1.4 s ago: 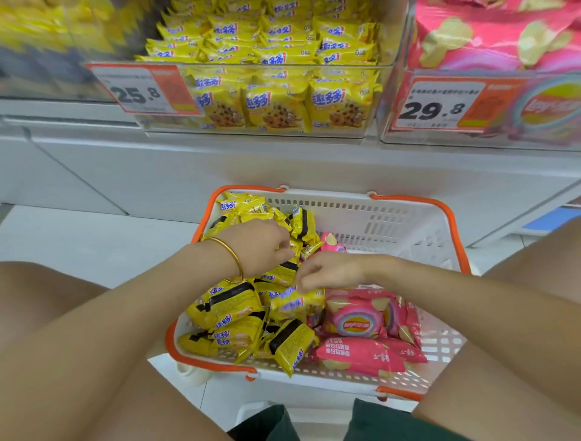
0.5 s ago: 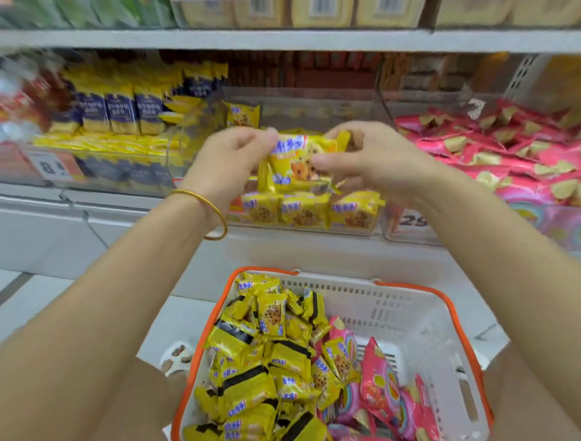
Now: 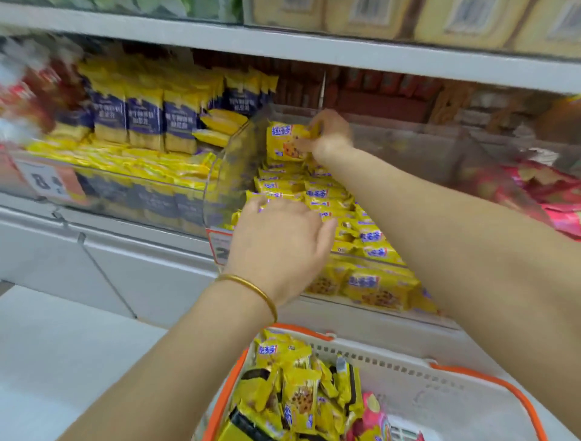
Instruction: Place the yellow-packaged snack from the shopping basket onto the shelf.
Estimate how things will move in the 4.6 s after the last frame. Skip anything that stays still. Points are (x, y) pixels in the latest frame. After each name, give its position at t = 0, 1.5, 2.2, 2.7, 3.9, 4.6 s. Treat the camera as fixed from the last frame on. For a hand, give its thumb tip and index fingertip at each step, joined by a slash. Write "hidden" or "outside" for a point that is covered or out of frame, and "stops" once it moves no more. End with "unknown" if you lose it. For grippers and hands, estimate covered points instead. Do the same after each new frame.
yellow cookie packet: (290, 143) (293, 155) (293, 155) (293, 155) hidden hidden
yellow cookie packet: hidden (329, 384) (378, 386) (373, 263) (279, 156) (289, 171)
left hand: (334, 213)/(310, 238) (343, 378)/(335, 371) (369, 368)/(359, 337) (390, 248)/(349, 205) (321, 252)/(325, 258) (337, 356)/(331, 337)
right hand: (290, 137)/(309, 126) (328, 410)/(325, 361) (378, 400)/(367, 360) (367, 270)/(369, 219) (282, 158)/(294, 139) (337, 367)/(338, 366)

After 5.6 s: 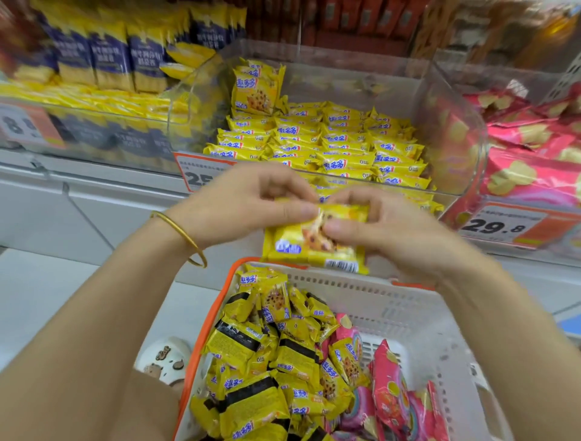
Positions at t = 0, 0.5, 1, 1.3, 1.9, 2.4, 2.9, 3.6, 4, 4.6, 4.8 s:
yellow cookie packet: (316, 236) (250, 89) (247, 98) (245, 98) (245, 98) (245, 98) (245, 98) hidden hidden hidden hidden
yellow cookie packet: hidden hidden hidden hidden (297, 296) (319, 270) (257, 95) (240, 104) stops
yellow cookie packet: (274, 297) (274, 297) (274, 297) (274, 297) (274, 297) (274, 297) (274, 297) (274, 297) (274, 297) (286, 295) (301, 284)
left hand: (321, 211)/(323, 200) (262, 151)/(261, 177) (262, 150)/(264, 165) (269, 182)/(271, 186) (294, 224)/(291, 230) (322, 257)/(319, 226) (261, 153)/(256, 173) (263, 163)/(265, 156) (284, 242)/(283, 240) (277, 252)/(281, 239) (292, 276)/(291, 245)
right hand: (310, 235)/(315, 217) (253, 86)/(264, 70) (257, 99)/(256, 70) (294, 135)/(286, 119) (298, 299)/(302, 290) (319, 278)/(314, 265) (254, 101)/(266, 72) (267, 102)/(256, 65) (301, 286)/(294, 280) (289, 292)/(296, 290) (309, 287)/(318, 279)

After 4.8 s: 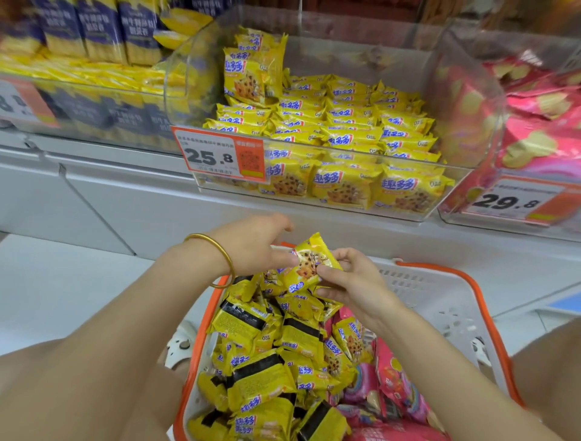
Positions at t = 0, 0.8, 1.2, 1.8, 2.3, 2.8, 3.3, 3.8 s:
yellow cookie packet: (307, 265) (247, 80) (236, 86) (236, 86) (236, 86) (236, 86) hidden hidden
yellow cookie packet: hidden hidden hidden hidden (259, 264) (299, 225) (244, 77) (232, 90)
left hand: (298, 256)/(296, 226) (261, 140)/(259, 145) (262, 138)/(260, 146) (264, 174)/(264, 175) (261, 215)/(262, 212) (298, 206)/(301, 207) (239, 120)/(238, 123) (249, 140)/(249, 133)
right hand: (314, 267)/(324, 259) (245, 77)/(258, 56) (236, 88)/(246, 64) (272, 263)/(266, 258) (269, 263)/(276, 264) (319, 219)/(306, 198) (254, 78)/(261, 50) (241, 94)/(239, 62)

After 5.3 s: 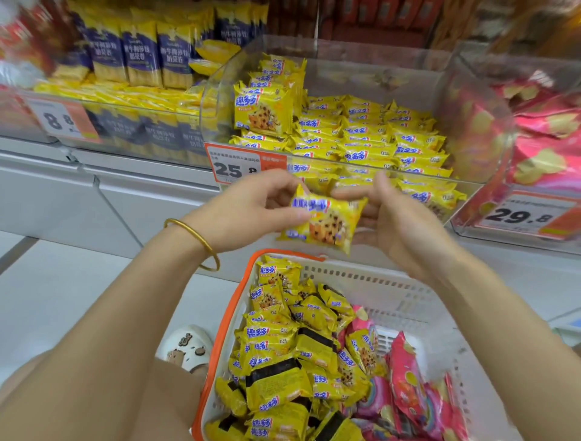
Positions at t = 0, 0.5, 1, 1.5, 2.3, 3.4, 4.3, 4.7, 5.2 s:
yellow cookie packet: (324, 219) (263, 110) (253, 116) (256, 118) (256, 118) hidden hidden hidden hidden
yellow cookie packet: hidden hidden hidden (295, 289) (306, 243) (246, 124) (248, 125) (248, 125) hidden
yellow cookie packet: hidden hidden hidden hidden hidden hidden (313, 304) (333, 287) (315, 144)
left hand: (310, 215)/(312, 202) (271, 147)/(263, 149) (257, 156)/(263, 145) (286, 222)/(286, 225) (309, 227)/(306, 221) (227, 162)/(241, 140) (306, 232)/(309, 225) (324, 258)/(322, 239) (278, 134)/(272, 105)
right hand: (363, 171)/(332, 198) (267, 104)/(269, 84) (257, 115)/(257, 88) (286, 282)/(295, 285) (321, 242)/(324, 229) (247, 122)/(252, 100) (313, 319)/(320, 307) (348, 287)/(356, 279) (321, 155)/(329, 120)

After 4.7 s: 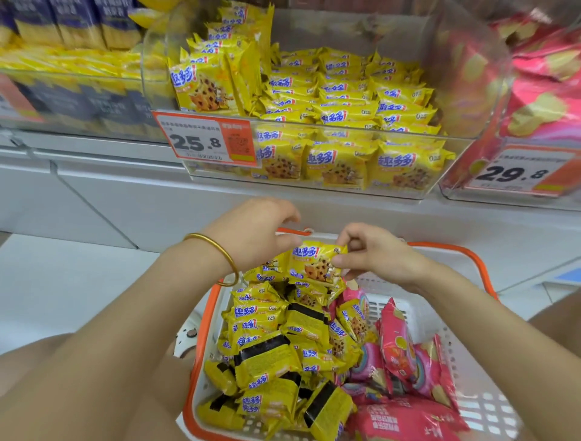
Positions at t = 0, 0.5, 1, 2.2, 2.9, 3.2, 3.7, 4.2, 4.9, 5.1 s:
yellow cookie packet: (317, 263) (276, 103) (197, 93) (201, 90) (202, 88) hidden hidden hidden hidden hidden
yellow cookie packet: hidden hidden hidden (307, 280) (277, 84) (211, 86) (206, 93) (202, 94) stops
left hand: (304, 235)/(302, 213) (230, 94)/(220, 56) (179, 136)/(187, 100) (240, 149)/(251, 133) (169, 132)/(176, 75) (150, 120)/(141, 42) (176, 127)/(172, 69) (183, 136)/(176, 63) (187, 142)/(169, 83) (188, 135)/(168, 80)
right hand: (332, 262)/(340, 253) (284, 116)/(291, 72) (207, 100)/(207, 65) (315, 284)/(313, 269) (297, 75)/(291, 47) (216, 64)/(203, 47) (206, 93)/(198, 61) (217, 95)/(205, 67) (216, 86)/(211, 48) (222, 93)/(212, 73)

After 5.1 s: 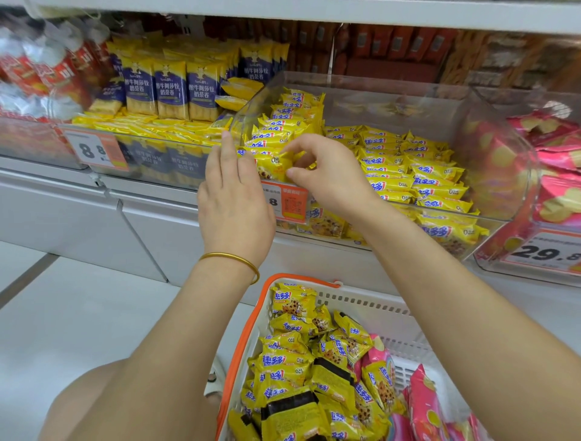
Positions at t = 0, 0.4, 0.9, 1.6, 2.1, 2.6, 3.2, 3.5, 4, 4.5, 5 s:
yellow cookie packet: (267, 166) (271, 164) (275, 163) (252, 166) stops
yellow cookie packet: hidden hidden hidden hidden (338, 346) (361, 336) (428, 214) (372, 110) (337, 108) (343, 111) (343, 111)
left hand: (253, 195)/(244, 153) (260, 200)/(266, 145) (263, 200)/(264, 159) (310, 278)/(320, 239) (347, 304)/(348, 285) (356, 301)/(354, 282) (418, 197)/(407, 192) (342, 158)/(336, 136) (334, 168)/(319, 175) (340, 162)/(324, 167) (372, 248)/(362, 243)
right hand: (286, 165)/(280, 149) (301, 167)/(292, 142) (301, 171)/(292, 136) (392, 236)/(357, 214) (374, 344)/(341, 330) (366, 325)/(366, 320) (429, 225)/(442, 194) (370, 116)/(376, 90) (341, 106)/(341, 88) (368, 103)/(352, 76) (395, 270)/(382, 263)

